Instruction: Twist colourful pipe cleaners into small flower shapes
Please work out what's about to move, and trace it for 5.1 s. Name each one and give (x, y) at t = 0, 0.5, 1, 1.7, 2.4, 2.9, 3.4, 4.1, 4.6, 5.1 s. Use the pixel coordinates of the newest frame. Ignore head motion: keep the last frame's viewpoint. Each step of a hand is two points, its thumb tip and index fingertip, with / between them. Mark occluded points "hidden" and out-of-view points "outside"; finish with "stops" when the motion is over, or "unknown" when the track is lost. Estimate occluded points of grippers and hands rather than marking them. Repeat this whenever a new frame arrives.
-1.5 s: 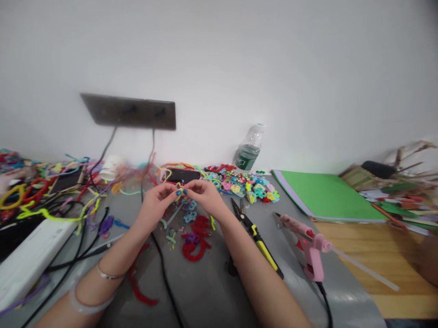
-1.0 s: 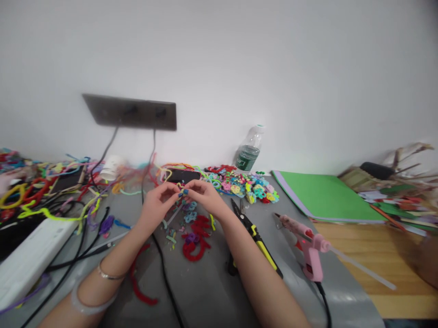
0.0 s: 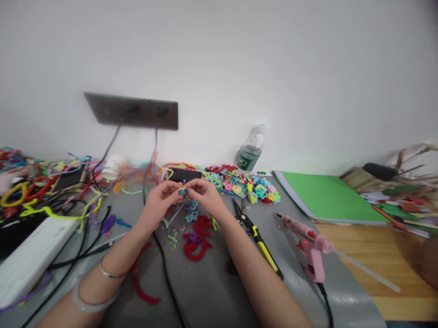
small yellow pipe cleaner flower: (183, 190) (191, 199) (190, 198) (188, 196) (183, 189) (184, 192) stops
left hand: (184, 191)/(181, 189) (191, 200)/(191, 200) (191, 199)/(186, 200) (189, 198)/(186, 195) (183, 192)/(180, 193) (185, 192)/(183, 188) (185, 194)/(183, 195) (185, 195)/(181, 195) (183, 188)/(180, 189) (183, 193)/(183, 192)
right hand: (186, 190)/(184, 189) (198, 194)/(193, 180) (205, 183)/(201, 171) (202, 179)/(202, 194) (184, 189)/(185, 193) (186, 186)/(188, 191) (184, 188)/(186, 193) (186, 195)/(188, 196) (182, 187)/(188, 192) (184, 192)/(186, 193)

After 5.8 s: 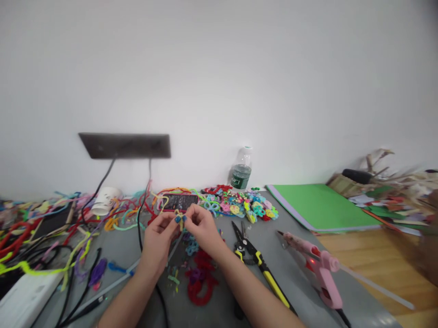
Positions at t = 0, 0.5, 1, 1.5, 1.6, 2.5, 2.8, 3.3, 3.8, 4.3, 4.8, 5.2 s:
left hand: (180, 218)/(177, 218) (175, 214)/(171, 217) (180, 216)/(178, 214) (179, 217)/(179, 217) (180, 218)/(180, 217) (184, 225)/(181, 215) (181, 224)/(180, 219) (184, 221)/(182, 216) (181, 219)/(179, 218) (180, 218)/(177, 211) stops
right hand: (183, 220)/(188, 223) (179, 215)/(180, 216) (183, 215)/(183, 214) (183, 216)/(184, 215) (183, 215)/(185, 214) (184, 211)/(185, 216) (182, 213)/(185, 219) (183, 213)/(183, 212) (184, 213)/(184, 215) (186, 211)/(188, 212) (184, 219)/(189, 220) (184, 221)/(187, 226)

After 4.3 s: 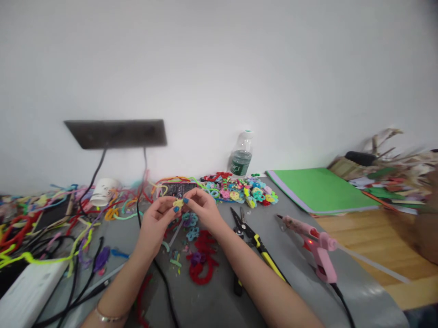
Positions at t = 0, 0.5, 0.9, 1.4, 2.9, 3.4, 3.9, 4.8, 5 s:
left hand: (178, 206)/(175, 200) (177, 206)/(173, 199) (174, 204)/(173, 198) (174, 203)/(175, 199) (178, 209)/(179, 206) (182, 211)/(181, 207) (182, 215)/(182, 211) (176, 206)/(174, 203) (177, 206)/(174, 205)
right hand: (184, 199)/(186, 200) (183, 207)/(187, 208) (182, 209)/(185, 214) (181, 209)/(181, 211) (181, 204)/(183, 206) (182, 206)/(181, 210) (183, 207)/(184, 208) (183, 207)/(181, 208) (182, 207)/(179, 208)

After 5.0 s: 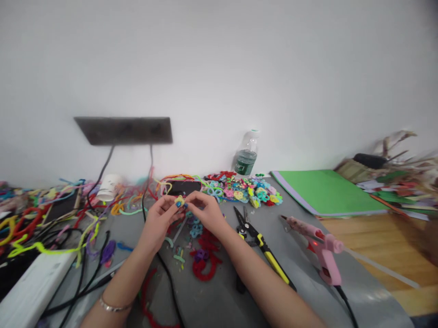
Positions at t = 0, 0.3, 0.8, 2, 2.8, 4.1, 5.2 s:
left hand: (182, 203)/(179, 202) (182, 203)/(180, 203) (181, 203)/(181, 201) (180, 201)/(181, 197) (179, 202)/(179, 198) (180, 205)/(180, 199) (177, 209)/(172, 223)
right hand: (187, 204)/(184, 205) (184, 203)/(183, 203) (185, 203)/(186, 204) (184, 204)/(186, 205) (185, 204)/(186, 206) (188, 204)/(187, 207) (180, 211)/(181, 214)

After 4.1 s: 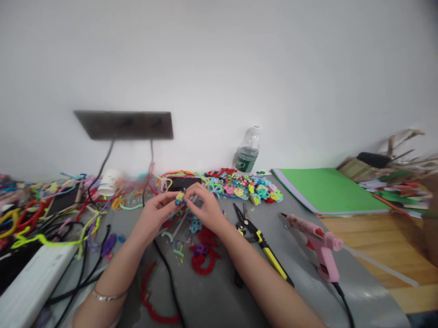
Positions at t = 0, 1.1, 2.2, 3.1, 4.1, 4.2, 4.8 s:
small yellow pipe cleaner flower: (180, 197) (176, 205) (179, 198) (180, 197) (176, 195) (176, 195) (172, 194)
left hand: (180, 200)/(180, 195) (177, 205)/(172, 218) (181, 202)/(184, 205) (178, 203)/(185, 200) (177, 202)/(181, 207) (177, 202)/(181, 209) (174, 201)/(177, 208)
right hand: (188, 200)/(186, 203) (180, 206)/(181, 209) (182, 199)/(183, 198) (187, 199)/(183, 199) (185, 198)/(178, 200) (184, 199)/(178, 200) (183, 203)/(171, 200)

